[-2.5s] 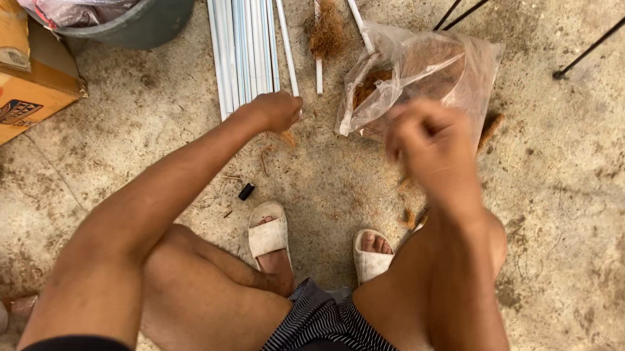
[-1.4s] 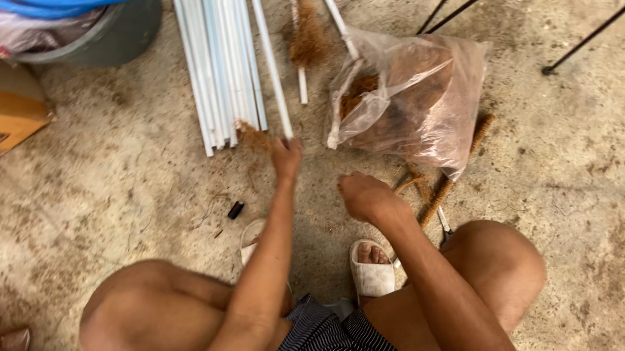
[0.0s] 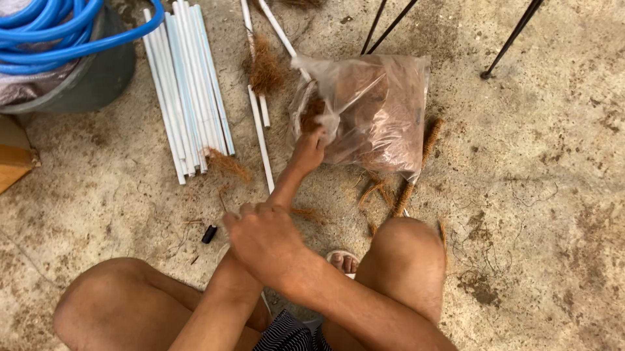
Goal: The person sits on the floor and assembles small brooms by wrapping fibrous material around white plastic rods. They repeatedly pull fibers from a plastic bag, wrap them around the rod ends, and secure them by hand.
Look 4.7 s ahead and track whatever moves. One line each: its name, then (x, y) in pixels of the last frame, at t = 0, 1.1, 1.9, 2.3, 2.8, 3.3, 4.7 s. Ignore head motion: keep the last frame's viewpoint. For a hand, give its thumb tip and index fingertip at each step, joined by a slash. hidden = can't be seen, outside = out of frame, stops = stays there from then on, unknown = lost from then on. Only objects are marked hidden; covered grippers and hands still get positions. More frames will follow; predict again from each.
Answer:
clear plastic bag of fibers: (366, 109) (380, 104) (383, 103) (386, 102) (384, 105) (375, 106) (356, 129)
brown fiber bunch: hidden hidden hidden hidden hidden (300, 95) (262, 99)
left hand: (326, 138)/(325, 130) (339, 99)/(340, 92) (336, 134)/(339, 132) (342, 143)/(338, 139) (332, 122)/(325, 112) (298, 103)/(293, 96) (238, 99)/(247, 98)
right hand: (249, 245)/(238, 222) (227, 226)/(222, 205) (231, 222)/(230, 200) (235, 224)/(233, 199) (268, 219)/(255, 190) (271, 212)/(261, 184) (302, 137)/(309, 126)

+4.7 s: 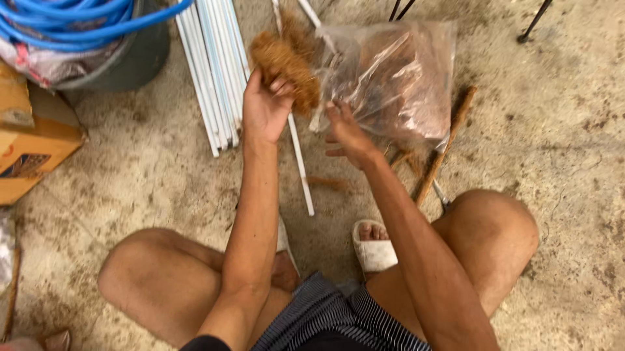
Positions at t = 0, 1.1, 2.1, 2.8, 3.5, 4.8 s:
clear plastic bag of fibers: (391, 83) (364, 96) stops
brown fiber bunch: (283, 68) (330, 102) (356, 77) (365, 70) (376, 78) (383, 107)
loose brown fiber clump: hidden (298, 142) (270, 133) (270, 133) (270, 133) (300, 139)
left hand: (259, 68)/(268, 67) (283, 121)/(274, 116) (344, 108)/(338, 113) (335, 100)/(331, 104) (286, 73)/(294, 84) (308, 153)/(289, 134)
right hand: (325, 106)/(330, 97) (321, 120)/(330, 109) (352, 80)/(346, 69) (361, 75)/(357, 63) (378, 66)/(361, 66) (370, 111)/(370, 92)

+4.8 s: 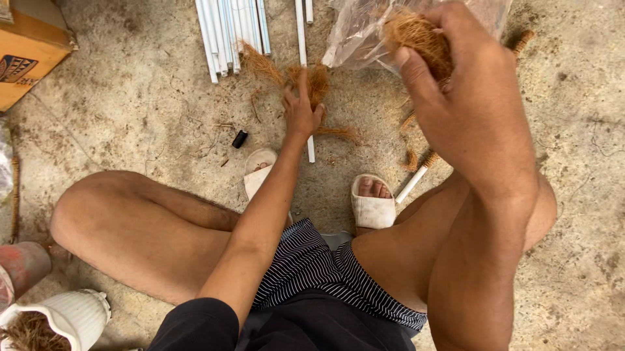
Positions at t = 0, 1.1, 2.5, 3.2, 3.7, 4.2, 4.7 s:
brown fiber bunch: (418, 44) (340, 69) (309, 53) (326, 33) (331, 30) (330, 27) (330, 33)
loose brown fiber clump: (311, 84) (316, 101) stops
left hand: (317, 103)/(300, 78) (276, 38)/(275, 29) (299, 70)/(300, 42) (319, 59)/(307, 32) (317, 48)/(315, 43) (328, 45)/(321, 27) (308, 39)/(309, 22)
right hand: (400, 46)/(406, 20) (339, 83)/(348, 74) (320, 63)/(312, 33) (336, 19)/(332, 25) (339, 14)/outside (344, 15)/(336, 8) (350, 8)/(337, 2)

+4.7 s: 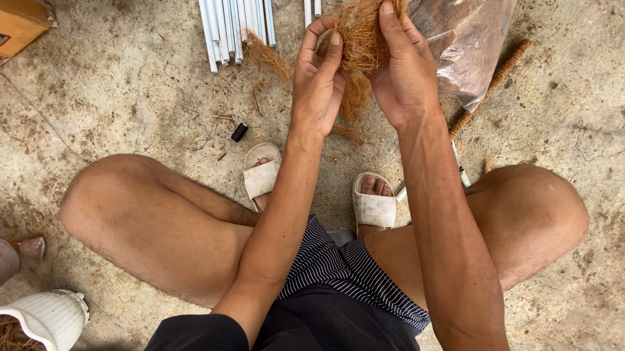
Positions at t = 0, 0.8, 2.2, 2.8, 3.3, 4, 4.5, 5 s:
brown fiber bunch: (361, 39) (361, 37) (371, 23) outside outside outside outside (424, 17)
left hand: (337, 43)/(336, 25) (347, 41)/(339, 17) (341, 34)/(335, 11) outside outside outside outside (414, 26)/outside
right hand: (389, 16)/(372, 8) (382, 22)/(373, 8) (370, 21)/(367, 22) outside outside outside outside (441, 15)/(428, 1)

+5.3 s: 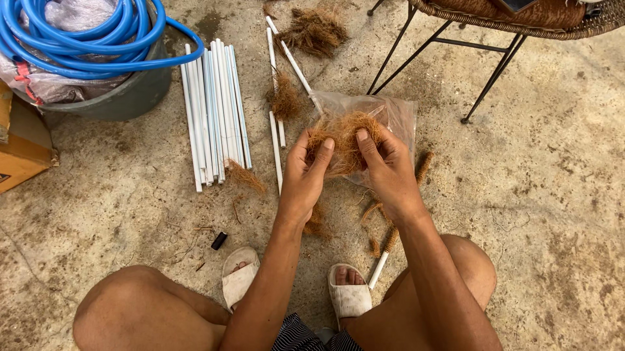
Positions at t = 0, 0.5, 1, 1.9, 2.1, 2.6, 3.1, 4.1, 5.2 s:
brown fiber bunch: (344, 139) (344, 139) (340, 144) (337, 137) (343, 146) (337, 143) (385, 131) (357, 146) (359, 130)
left hand: (331, 142)/(326, 126) (339, 150)/(342, 137) (338, 151)/(339, 137) (318, 143)/(328, 127) (329, 149)/(332, 129) (311, 145)/(306, 124) (252, 126)/(262, 125) (341, 147)/(339, 136) (352, 159)/(353, 149)
right hand: (360, 135)/(349, 129) (358, 143)/(353, 137) (343, 157)/(339, 137) (356, 137)/(341, 127) (349, 147)/(342, 131) (353, 140)/(345, 126) (387, 128)/(385, 132) (356, 152)/(350, 138) (368, 133)/(357, 138)

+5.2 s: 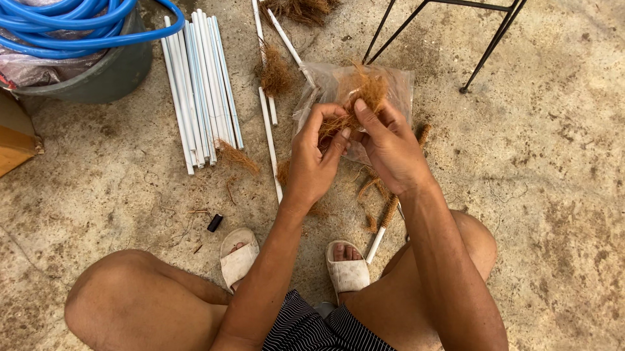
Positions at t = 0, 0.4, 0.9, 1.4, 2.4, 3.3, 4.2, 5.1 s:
brown fiber bunch: (356, 102) (379, 105) (353, 111) (348, 106) (330, 132) (334, 120) (330, 125) (322, 113)
left hand: (350, 135)/(350, 124) (357, 148)/(355, 146) (339, 129)/(335, 115) (345, 133)/(348, 109) (341, 138)/(345, 123) (318, 115)/(321, 111) (308, 114)/(334, 92) (298, 114)/(324, 95)
right hand: (366, 105)/(354, 111) (383, 98)/(372, 107) (358, 118)/(357, 102) (349, 116)/(338, 122) (349, 139)/(341, 128) (346, 134)/(342, 136) (341, 142)/(335, 129) (347, 107)/(339, 83)

